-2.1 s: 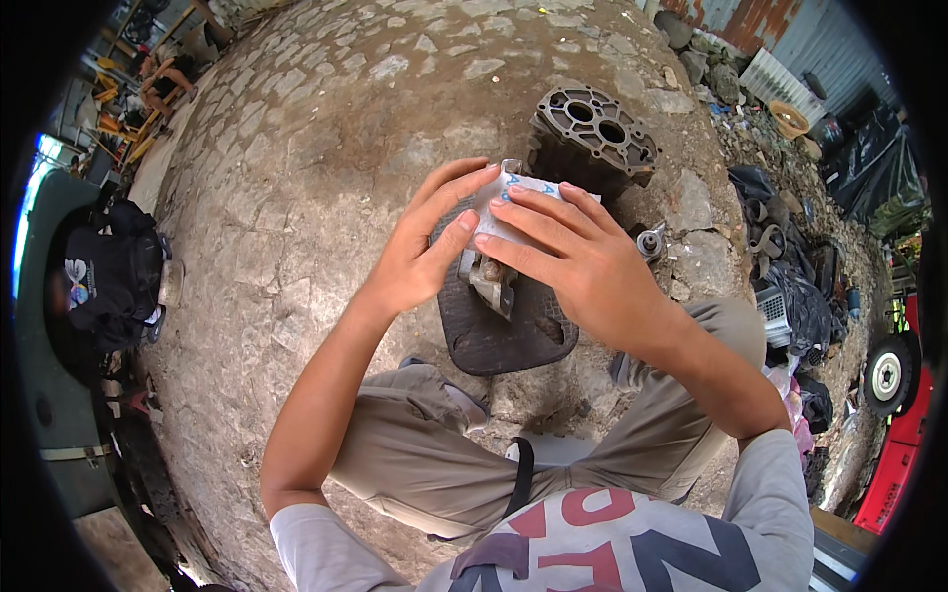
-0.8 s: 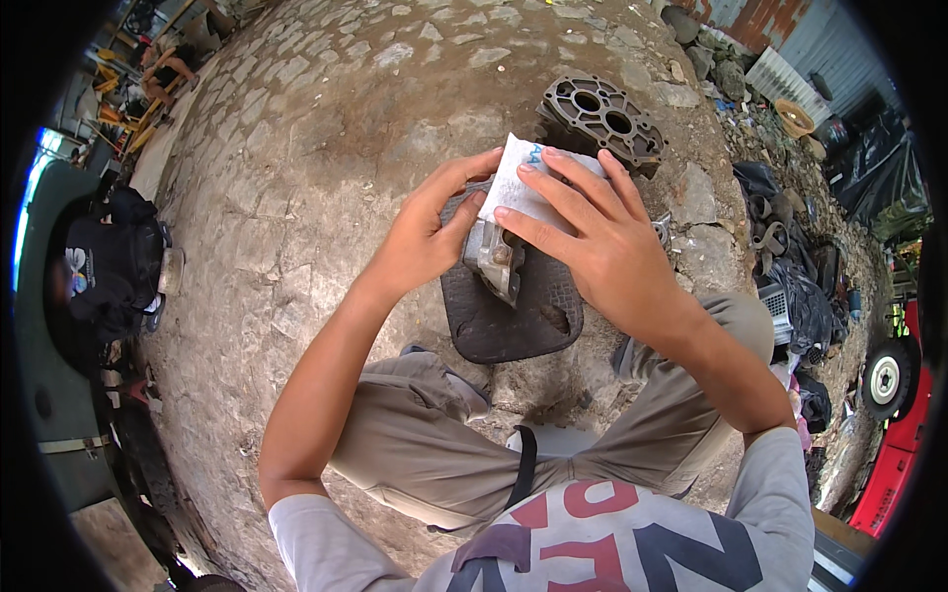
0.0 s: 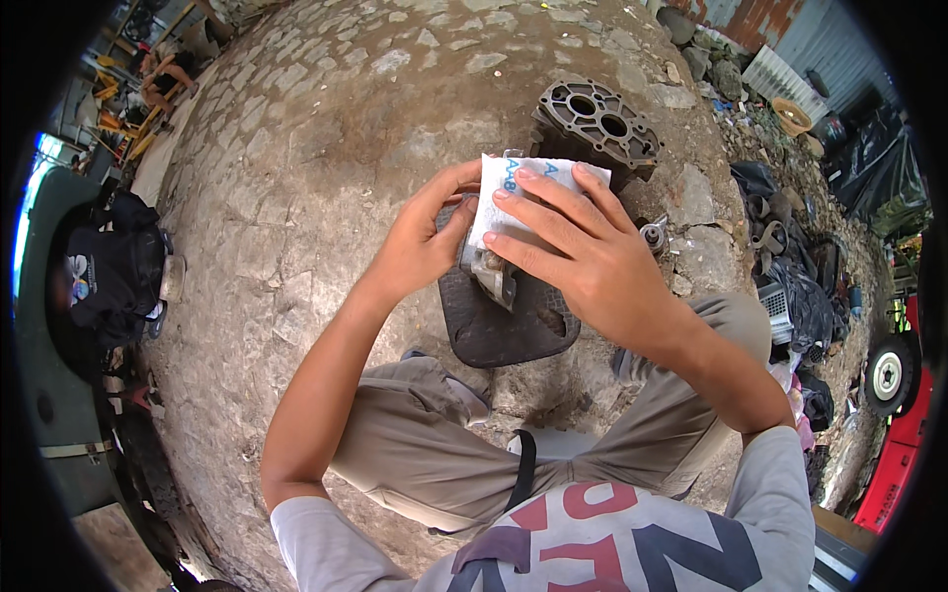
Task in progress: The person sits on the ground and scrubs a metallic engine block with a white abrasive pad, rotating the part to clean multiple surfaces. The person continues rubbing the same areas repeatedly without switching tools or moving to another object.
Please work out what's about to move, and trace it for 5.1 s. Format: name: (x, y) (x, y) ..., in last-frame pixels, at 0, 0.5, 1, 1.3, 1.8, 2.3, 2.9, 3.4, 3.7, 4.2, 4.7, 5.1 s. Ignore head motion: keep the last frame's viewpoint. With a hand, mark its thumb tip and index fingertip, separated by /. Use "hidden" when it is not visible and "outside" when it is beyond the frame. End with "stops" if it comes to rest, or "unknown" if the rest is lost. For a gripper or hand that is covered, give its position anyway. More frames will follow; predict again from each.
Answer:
sandpaper sheet, red with white backing: (533, 198) (527, 193) (535, 164) (543, 144) (543, 142) (544, 166) (655, 101) (504, 214) (506, 199) (522, 201) (508, 212) (502, 199)
narrow silver metal engine part: (495, 249) (494, 249) (502, 241) (505, 233) (506, 231) (505, 238) (498, 240) stops
left hand: (473, 203)/(490, 163) (469, 197)/(485, 160) (464, 206)/(477, 160) (462, 213)/(473, 162) (458, 216)/(469, 159) (463, 219)/(474, 158) (450, 197)/(448, 145) (517, 259)/(516, 186) (467, 208)/(462, 198) (483, 206)/(472, 150) (482, 202)/(475, 151) (456, 175)/(468, 155)
right hand: (542, 260)/(503, 240) (544, 249)/(507, 227) (535, 220)/(506, 193) (539, 199)/(516, 174) (534, 201)/(514, 177) (530, 224)/(509, 205) (672, 122)/(648, 85) (543, 251)/(509, 222) (538, 224)/(526, 169) (545, 220)/(535, 167) (536, 250)/(505, 222) (541, 244)/(510, 215)

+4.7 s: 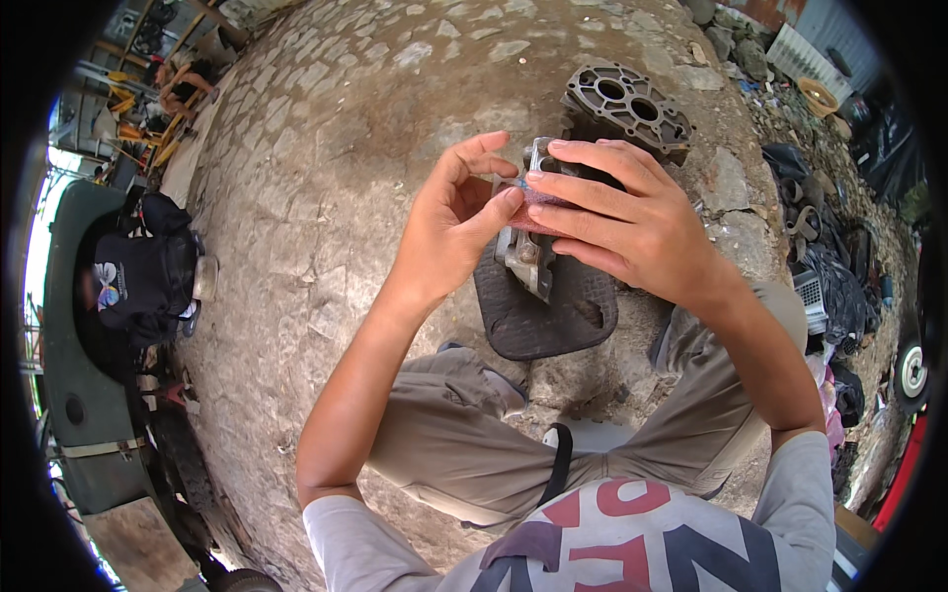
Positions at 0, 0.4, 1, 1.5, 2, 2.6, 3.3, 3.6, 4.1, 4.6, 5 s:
sandpaper sheet, red with white backing: (542, 203) (535, 190) (539, 194) (542, 184) (544, 195) (536, 211) (546, 191) (552, 181) (559, 182) stops
narrow silver metal engine part: (530, 237) (530, 237) (543, 236) (541, 234) (536, 229) (532, 242) (538, 232) (538, 232) (538, 232) (510, 251) (511, 250)
left hand: (515, 193)/(505, 141) (487, 166)/(498, 145) (522, 229)/(536, 200) (522, 232)/(536, 203) (514, 235)/(532, 210) (514, 238)/(532, 210) (503, 198)/(504, 165) (502, 212)/(489, 191) (467, 223)/(498, 217) (482, 224)/(501, 227) (516, 227)/(514, 217)
right hand: (572, 241)/(539, 213) (577, 235)/(544, 206) (581, 233)/(548, 208) (582, 225)/(545, 199) (586, 238)/(546, 211) (577, 258)/(534, 237) (582, 238)/(543, 206) (574, 265)/(539, 199) (568, 231)/(517, 220) (583, 228)/(515, 221) (578, 227)/(520, 214)

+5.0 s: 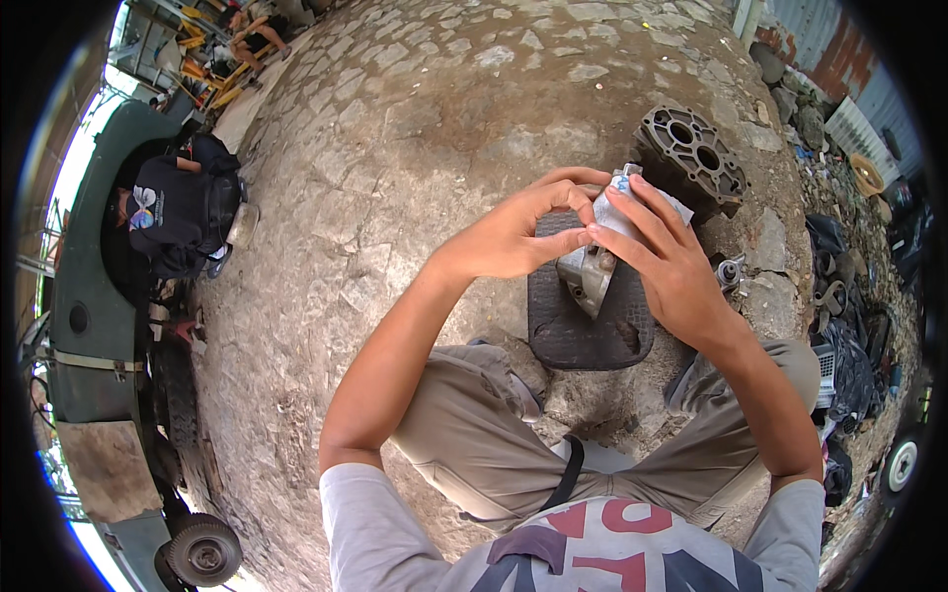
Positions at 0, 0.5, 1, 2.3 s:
left hand: (590, 239)/(590, 230) (585, 245)/(606, 194) (592, 243)/(610, 177) (587, 221)/(608, 170)

